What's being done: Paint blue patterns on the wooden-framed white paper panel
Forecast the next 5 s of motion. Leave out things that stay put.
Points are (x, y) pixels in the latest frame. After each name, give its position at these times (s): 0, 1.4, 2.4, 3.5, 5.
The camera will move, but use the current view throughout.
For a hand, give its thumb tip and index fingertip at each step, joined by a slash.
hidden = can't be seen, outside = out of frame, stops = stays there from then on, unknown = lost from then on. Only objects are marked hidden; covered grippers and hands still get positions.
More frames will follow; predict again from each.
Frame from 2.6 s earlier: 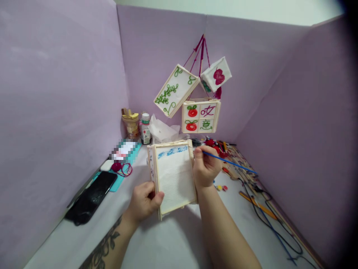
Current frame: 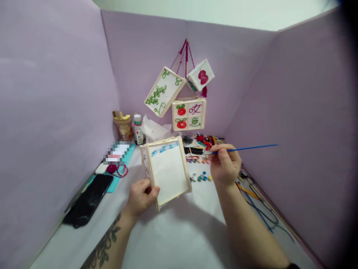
thin blue paintbrush: (239, 149) (212, 174) (211, 142) (202, 145) (205, 146)
right hand: (222, 149)/(217, 151) (204, 175)/(202, 176) (196, 139)/(195, 137) (184, 146)/(182, 147) (187, 145)/(185, 145)

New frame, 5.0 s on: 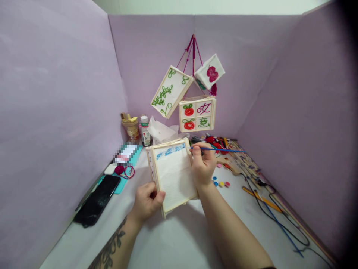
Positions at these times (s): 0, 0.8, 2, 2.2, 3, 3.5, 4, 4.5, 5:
thin blue paintbrush: (215, 149) (217, 151) (220, 158) (224, 156) (212, 158) (208, 158) (207, 157) (209, 157) (249, 151)
right hand: (195, 148)/(192, 147) (195, 148)/(192, 147) (196, 152)/(192, 152) (199, 150)/(198, 148) (192, 151)/(190, 152) (190, 153)/(188, 153) (188, 153)/(185, 154) (190, 151)/(187, 152) (222, 144)/(217, 145)

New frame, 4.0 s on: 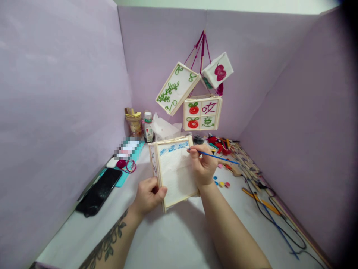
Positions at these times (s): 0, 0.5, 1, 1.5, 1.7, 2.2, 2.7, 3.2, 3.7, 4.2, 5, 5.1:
thin blue paintbrush: (211, 155) (213, 155) (255, 151) (241, 176) (245, 175) (237, 176) (227, 178) (225, 178) (261, 158) (216, 153) stops
right hand: (192, 151)/(189, 151) (194, 148)/(191, 149) (228, 143)/(223, 143) (232, 172)/(228, 171) (232, 172)/(232, 173) (226, 176)/(225, 178) (217, 179)/(215, 180) (217, 178)/(216, 179) (248, 155)/(247, 150) (198, 150)/(195, 150) stops

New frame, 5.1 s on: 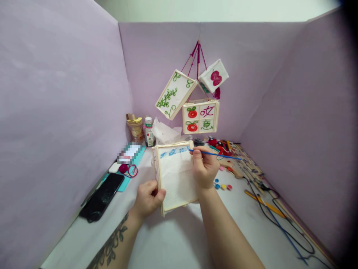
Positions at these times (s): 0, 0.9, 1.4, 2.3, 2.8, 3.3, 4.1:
thin blue paintbrush: (213, 155) (200, 155) (194, 159) (198, 159) (233, 149) (221, 154) (223, 154)
right hand: (196, 151)/(194, 151) (184, 155)/(182, 156) (178, 158)/(175, 158) (179, 157)/(176, 156) (213, 145)/(212, 147) (204, 150)/(202, 150) (203, 150)/(201, 152)

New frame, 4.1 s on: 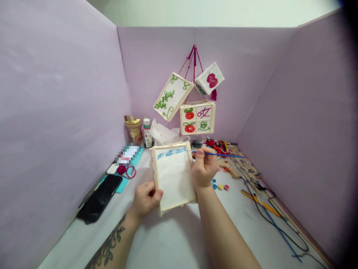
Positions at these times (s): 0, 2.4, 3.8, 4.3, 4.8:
thin blue paintbrush: (218, 155) hidden (231, 182) stops

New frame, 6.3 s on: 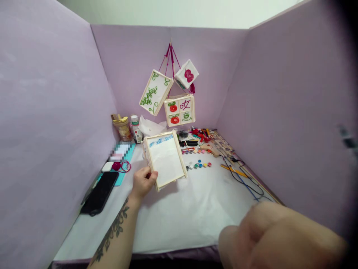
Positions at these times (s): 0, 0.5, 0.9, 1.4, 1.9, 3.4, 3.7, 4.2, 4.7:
thin blue paintbrush: (231, 158) (226, 157) (222, 155) (189, 170) (183, 174) (196, 174) (188, 176) (183, 174) (184, 172)
left hand: (154, 171)/(148, 180) (155, 170)/(148, 179) (154, 170)/(147, 179) (156, 173)/(147, 181) (159, 176)/(149, 182) stops

